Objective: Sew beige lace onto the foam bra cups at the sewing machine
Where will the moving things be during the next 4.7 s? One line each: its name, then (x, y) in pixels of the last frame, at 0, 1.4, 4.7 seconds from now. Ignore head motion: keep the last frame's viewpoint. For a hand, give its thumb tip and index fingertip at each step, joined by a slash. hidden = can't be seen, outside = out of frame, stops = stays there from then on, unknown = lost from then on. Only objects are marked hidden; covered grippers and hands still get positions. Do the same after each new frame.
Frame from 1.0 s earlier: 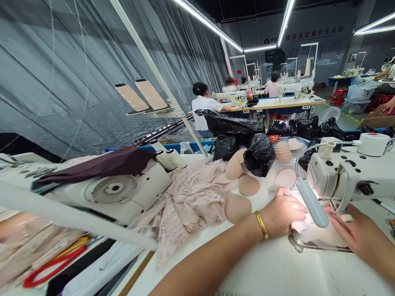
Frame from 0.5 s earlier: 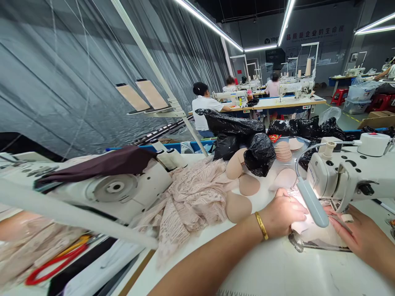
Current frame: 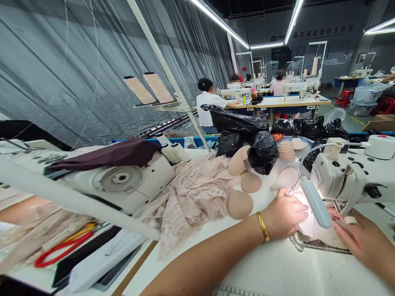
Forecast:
foam bra cup with beige lace: (314, 224) (301, 194) hidden
left hand: (296, 222)/(303, 219) (279, 190)/(287, 188) (288, 278)/(291, 227)
right hand: (333, 224)/(325, 214) (329, 226)/(316, 214) (345, 248)/(342, 247)

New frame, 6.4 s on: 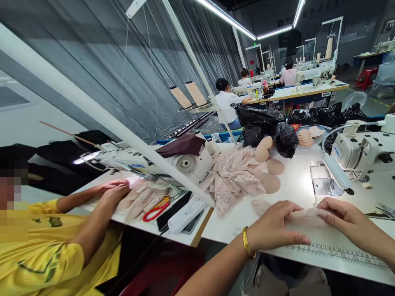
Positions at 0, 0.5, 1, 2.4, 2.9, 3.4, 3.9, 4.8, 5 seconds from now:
beige lace piece: (307, 220) (319, 226) (319, 257) (305, 218) (306, 227) (311, 196) (296, 186) stops
beige foam bra cup: hidden hidden hidden (292, 169) (314, 211) (316, 192) (319, 190) (315, 190) (315, 189)
left hand: (314, 242)/(305, 219) (308, 204)/(296, 203) (335, 258)/(320, 229) (279, 169)/(282, 170) (303, 198)/(300, 193) (301, 192)/(302, 194) (317, 203)/(312, 205) (323, 202)/(318, 207) (325, 202)/(318, 204)
right hand: (317, 211)/(319, 221) (338, 218)/(341, 232) (321, 234)/(320, 220) (325, 190)/(327, 204) (325, 208)/(327, 215) (347, 203)/(334, 199) (338, 202)/(327, 204) (342, 202)/(327, 199) (342, 201)/(328, 200)

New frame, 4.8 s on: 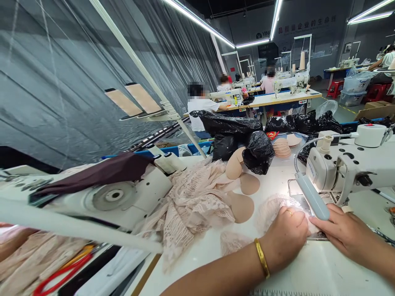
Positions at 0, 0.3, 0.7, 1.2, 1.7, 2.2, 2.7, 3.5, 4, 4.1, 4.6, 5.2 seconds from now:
beige lace piece: (273, 212) (272, 211) (278, 192) (284, 185) (279, 187) (295, 255) (303, 260) (305, 251) (324, 275) (326, 263) (336, 254) (334, 249)
beige foam bra cup: (296, 212) (297, 211) (298, 198) (299, 194) (296, 193) (305, 266) (321, 273) (320, 257) (315, 234) (314, 228) (317, 226) (317, 223)
left hand: (306, 229)/(301, 235) (308, 228)/(300, 231) (306, 218)/(305, 213) (303, 212)/(305, 207) unknown
right hand: (326, 226)/(310, 223) (326, 225)/(312, 224) (326, 220)/(318, 224) (328, 221)/(319, 225) (322, 221)/(317, 222) (319, 284)/(313, 255) (340, 269)/(329, 228) (336, 274)/(333, 230) (325, 232)/(317, 240) (327, 220)/(316, 229) unknown

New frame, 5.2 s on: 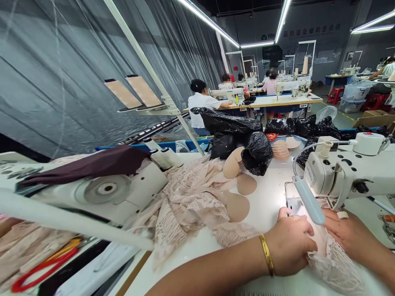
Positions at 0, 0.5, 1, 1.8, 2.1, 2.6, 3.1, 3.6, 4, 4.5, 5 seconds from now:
beige lace piece: (327, 255) (321, 245) (318, 239) (314, 227) (307, 215) (311, 223) (307, 221) (308, 221) (308, 221) stops
beige foam bra cup: (312, 228) (309, 221) (306, 214) (304, 212) (305, 216) (308, 227) (304, 219) (303, 216) (303, 215) (303, 213) (303, 211)
left hand: (307, 259)/(309, 260) (297, 236)/(295, 238) (290, 229)/(293, 233) unknown
right hand: (325, 226)/(309, 224) (328, 226)/(316, 230) (331, 227)/(325, 238) (334, 223)/(319, 221) (318, 231)/(310, 229) (338, 234)/(334, 244) (321, 226)/(310, 220) (323, 221)/(311, 212) (327, 221)/(321, 217) (328, 218)/(324, 216) (329, 219)/(324, 215)

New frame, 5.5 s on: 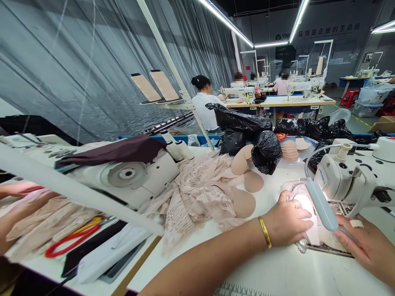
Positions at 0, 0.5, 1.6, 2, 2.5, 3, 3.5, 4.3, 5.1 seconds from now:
beige lace piece: (315, 222) (306, 209) (297, 186) stops
beige lace piece: (231, 224) (231, 224) (243, 253) outside outside outside outside outside (282, 213)
beige foam bra cup: (307, 212) (304, 207) (302, 191) stops
beige foam bra cup: hidden hidden hidden hidden hidden (248, 205) (242, 208) (287, 291) (301, 225)
left hand: (305, 232)/(303, 229) (310, 239)/(305, 238) (251, 233)/(249, 231) outside/(270, 292) (263, 271)/(262, 237) (255, 218)/(254, 205) (245, 207)/(248, 207) (283, 274)/(279, 249) (296, 244)/(292, 246)
right hand: (337, 235)/(328, 225) (330, 241)/(322, 243) (327, 248)/(318, 239) (330, 260)/(320, 251) (278, 261)/(274, 250) (296, 236)/(300, 247) (294, 236)/(299, 248) (293, 251)/(298, 251) (319, 239)/(310, 244)

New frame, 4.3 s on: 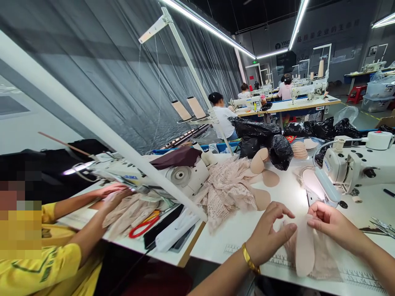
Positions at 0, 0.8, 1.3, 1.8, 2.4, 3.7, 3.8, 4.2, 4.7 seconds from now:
beige lace piece: (318, 257) (295, 194) (290, 206) (290, 207) (290, 207) (301, 198) (301, 198) (295, 197) (308, 238)
beige foam bra cup: (304, 245) (312, 207) (315, 211) (317, 212) (318, 212) (319, 203) (319, 203) (314, 204) (321, 246)
left hand: (300, 232)/(296, 219) (309, 221)/(306, 222) (315, 218)/(309, 218) (318, 221)/(313, 219) (318, 219)/(313, 219) unknown
right hand: (306, 220)/(311, 223) (329, 217)/(322, 222) (336, 220)/(324, 222) (337, 223)/(325, 225) (336, 222)/(326, 223) (340, 210)/(339, 218) (339, 209)/(340, 218) (322, 208)/(319, 205) (335, 253)/(332, 226)

